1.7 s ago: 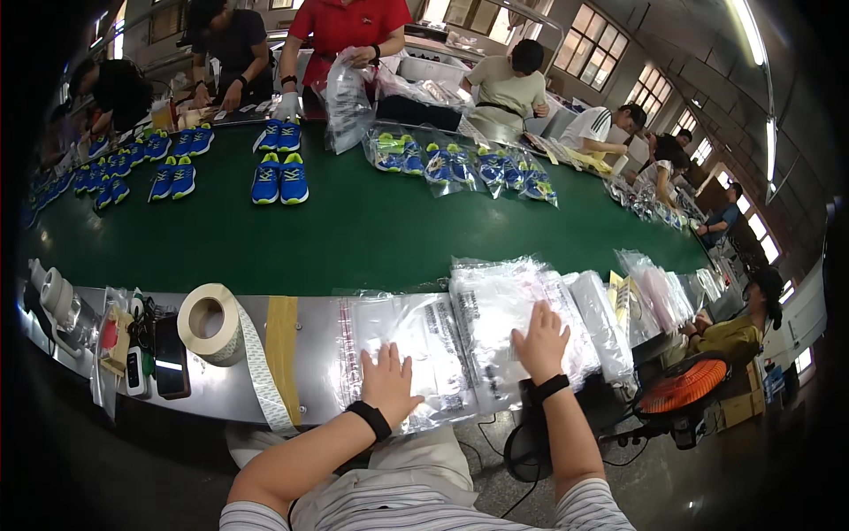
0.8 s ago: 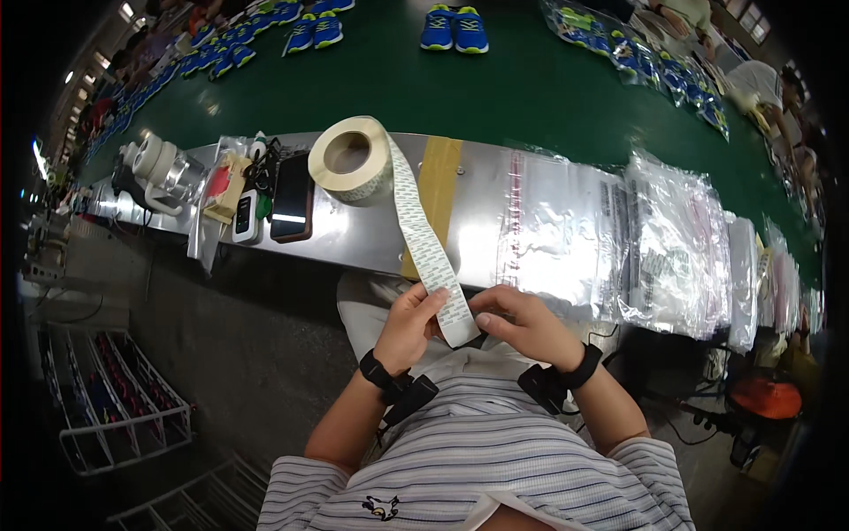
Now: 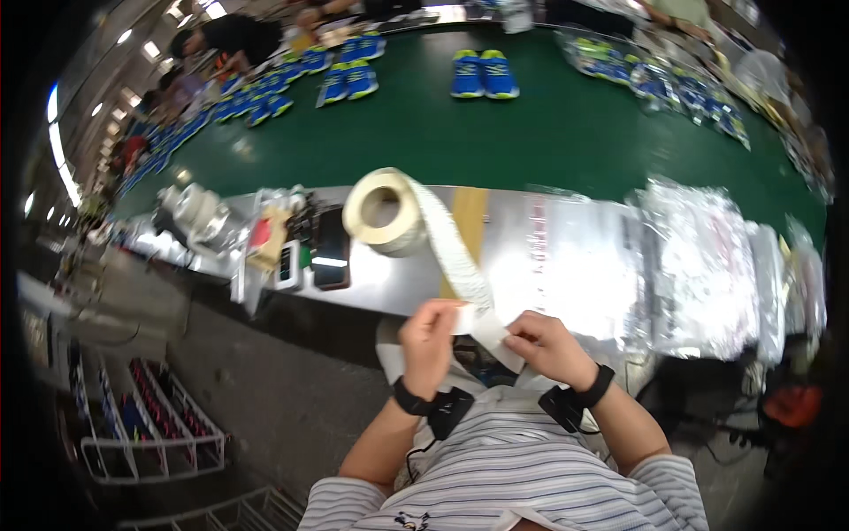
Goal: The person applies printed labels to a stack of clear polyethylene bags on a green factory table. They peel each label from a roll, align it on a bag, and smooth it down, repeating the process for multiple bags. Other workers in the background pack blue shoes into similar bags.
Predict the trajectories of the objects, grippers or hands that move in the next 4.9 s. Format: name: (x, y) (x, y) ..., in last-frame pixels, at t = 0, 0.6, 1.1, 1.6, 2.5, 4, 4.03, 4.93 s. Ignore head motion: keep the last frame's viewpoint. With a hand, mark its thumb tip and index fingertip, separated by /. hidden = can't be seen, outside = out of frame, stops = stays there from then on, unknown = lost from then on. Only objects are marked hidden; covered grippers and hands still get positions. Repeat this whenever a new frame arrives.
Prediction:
clear plastic bag: (584, 269) (587, 270) (582, 271) (590, 267) (700, 275) stops
small white label: (464, 319) (508, 338) (542, 352) (598, 281) hidden hidden hidden hidden
left hand: (451, 311)/(461, 308) (547, 355)/(541, 307) (543, 340)/(538, 302) (594, 260)/(606, 267) (424, 347)/(435, 343) (487, 321)/(487, 300) (510, 335)/(509, 306) (536, 365)/(531, 322)
right hand: (510, 341)/(510, 338) (582, 279)/(592, 275) (624, 275)/(623, 278) (666, 269)/(656, 275) (742, 328)/(742, 329) (526, 302)/(534, 298) (536, 292)/(545, 286) (575, 285)/(589, 275)

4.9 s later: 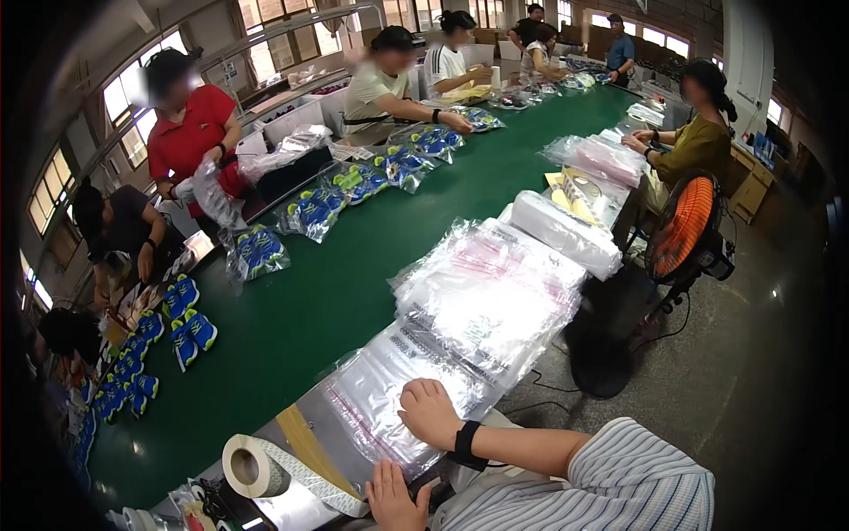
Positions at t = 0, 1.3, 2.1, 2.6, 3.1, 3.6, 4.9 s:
clear plastic bag: (405, 396) (383, 412) (436, 341) stops
left hand: (429, 485)/(394, 465) (364, 400)/(404, 399) (349, 520)/(360, 515) (365, 504)/(373, 494) (281, 478)/(283, 474) (373, 498)/(373, 491) (394, 411)/(406, 405)
right hand: (402, 413)/(405, 399) (426, 445)/(409, 420) (572, 307)/(577, 309) (374, 492)/(375, 491) (420, 471)/(428, 473) (379, 499)/(379, 497) (426, 392)/(421, 391)

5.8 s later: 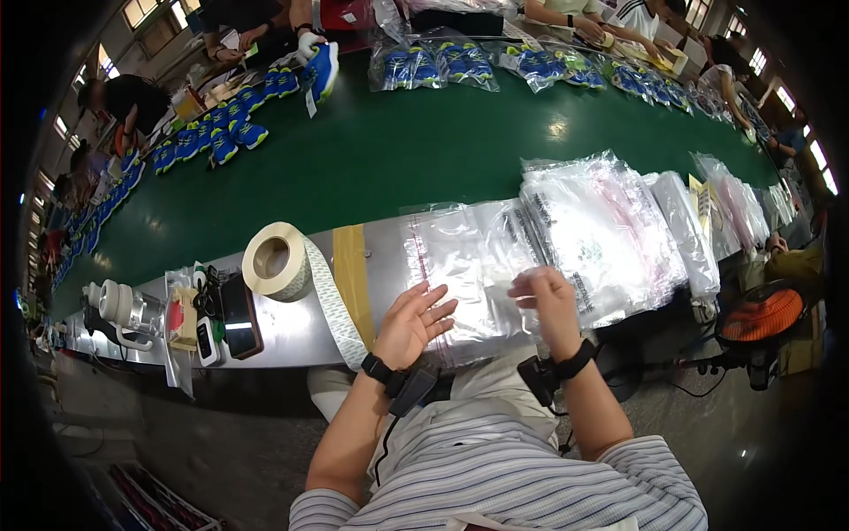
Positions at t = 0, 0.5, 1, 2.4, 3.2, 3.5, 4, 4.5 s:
clear plastic bag: (478, 279) (602, 239) stops
clear plastic bag: hidden (477, 278) (477, 278) (477, 278) (478, 268) (477, 268) (485, 259) (476, 273)
small white label: hidden hidden hidden (366, 326) hidden hidden (497, 286) hidden
left hand: (414, 292)/(427, 284) (355, 381)/(353, 371) (358, 357)/(364, 347) (353, 323)/(364, 317) (457, 366)/(443, 328) (442, 317)/(445, 304) (495, 269)/(507, 275) (414, 268)/(465, 284)
right hand: (538, 274)/(530, 276) (645, 295)/(648, 290) (396, 387)/(398, 385) (430, 333)/(436, 332) (458, 302)/(472, 293) (497, 286)/(498, 287) (526, 268)/(517, 269) (486, 319)/(486, 289)

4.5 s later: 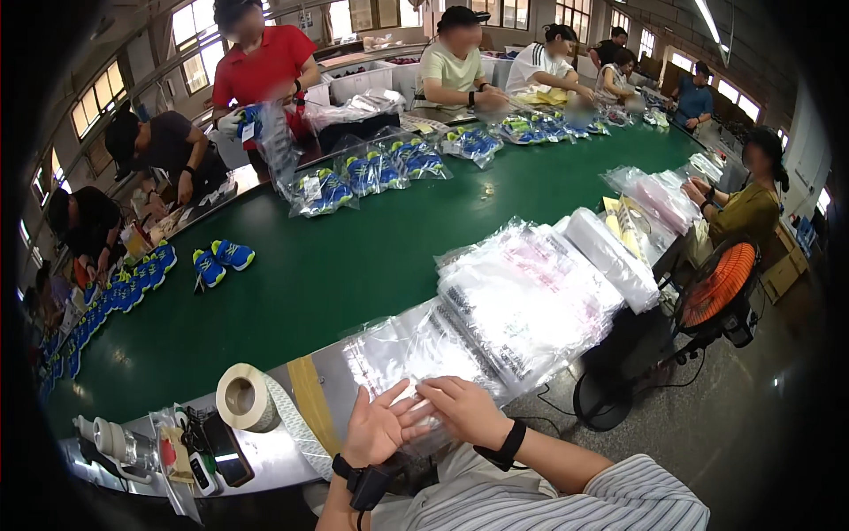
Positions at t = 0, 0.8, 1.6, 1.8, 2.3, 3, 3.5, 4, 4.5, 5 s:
clear plastic bag: (418, 372) (510, 299) (528, 303) (519, 294) stops
left hand: (360, 384)/(410, 384) (358, 362)/(374, 357) (338, 406)/(331, 387) (331, 425)/(319, 405) (326, 481)/(322, 483) (340, 474)/(350, 463) (363, 461)/(346, 459) (345, 445)/(344, 446) (423, 442)/(404, 415) (421, 444)/(403, 417)
right hand: (436, 409)/(426, 385) (404, 371)/(404, 379) (585, 323)/(599, 312) (536, 336)/(553, 316) (444, 389)/(440, 381) (383, 482)/(381, 476) (368, 457)/(367, 457) (364, 447)/(368, 452) (399, 399)/(413, 386) (409, 391)/(417, 385)

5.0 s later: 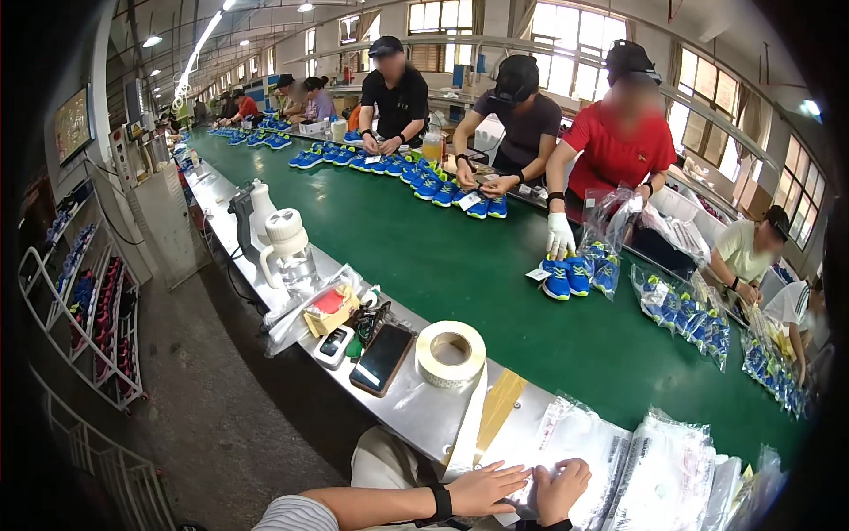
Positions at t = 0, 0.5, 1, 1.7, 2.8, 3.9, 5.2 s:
clear plastic bag: (577, 462) (575, 459) (571, 466) (559, 465) (669, 477) stops
left hand: (512, 506)/(526, 479) (519, 501)/(527, 476) (591, 448)/(598, 461) (547, 434)/(562, 453) (465, 481)/(471, 483) (488, 488)/(483, 481) (518, 521)/(524, 492)
right hand: (551, 469)/(562, 470) (587, 470)/(589, 473) (606, 476)/(601, 477) (563, 496)/(585, 474) (498, 485)/(494, 484) (485, 484)/(485, 481) (560, 479)/(569, 477)

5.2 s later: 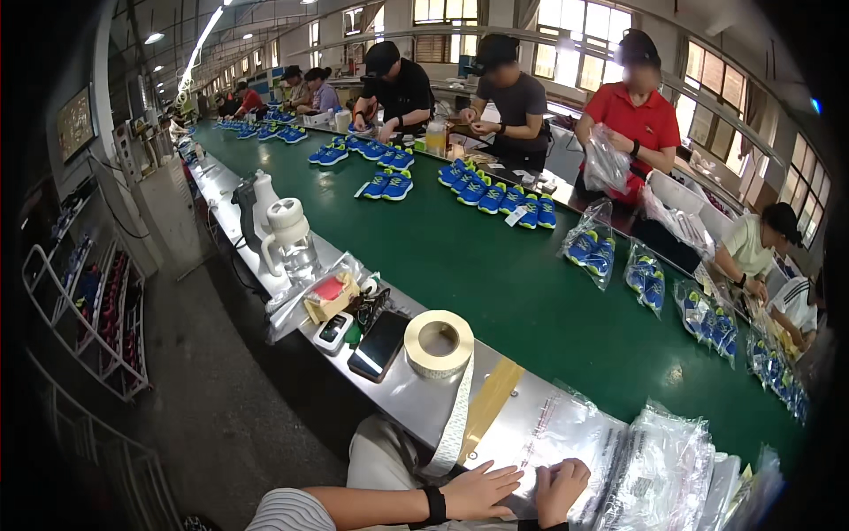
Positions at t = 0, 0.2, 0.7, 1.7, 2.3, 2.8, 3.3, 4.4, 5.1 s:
roll of printed labels: (439, 344) (439, 344) (439, 344) (439, 344) (439, 340) (451, 357) (449, 343) (437, 341) (437, 341)
clear plastic bag: (573, 451) (571, 456) (580, 453) (652, 473) (654, 482) stops
small white label: hidden hidden hidden hidden hidden hidden hidden (506, 505) (563, 453)
left hand: (509, 511)/(516, 481) (512, 508)/(516, 482) (583, 457)/(592, 463) (540, 455)/(526, 440) (439, 455)/(432, 450) (466, 452)/(471, 456) (479, 469)/(477, 458) (504, 498)/(516, 465) (562, 441)/(570, 452)
right hand: (553, 470)/(561, 468) (574, 474)/(578, 473) (606, 480)/(603, 480) (659, 488)/(652, 488) (593, 486)/(599, 475) (477, 478)/(470, 484) (480, 466)/(482, 461) (544, 460)/(553, 460) (582, 470)/(588, 467)

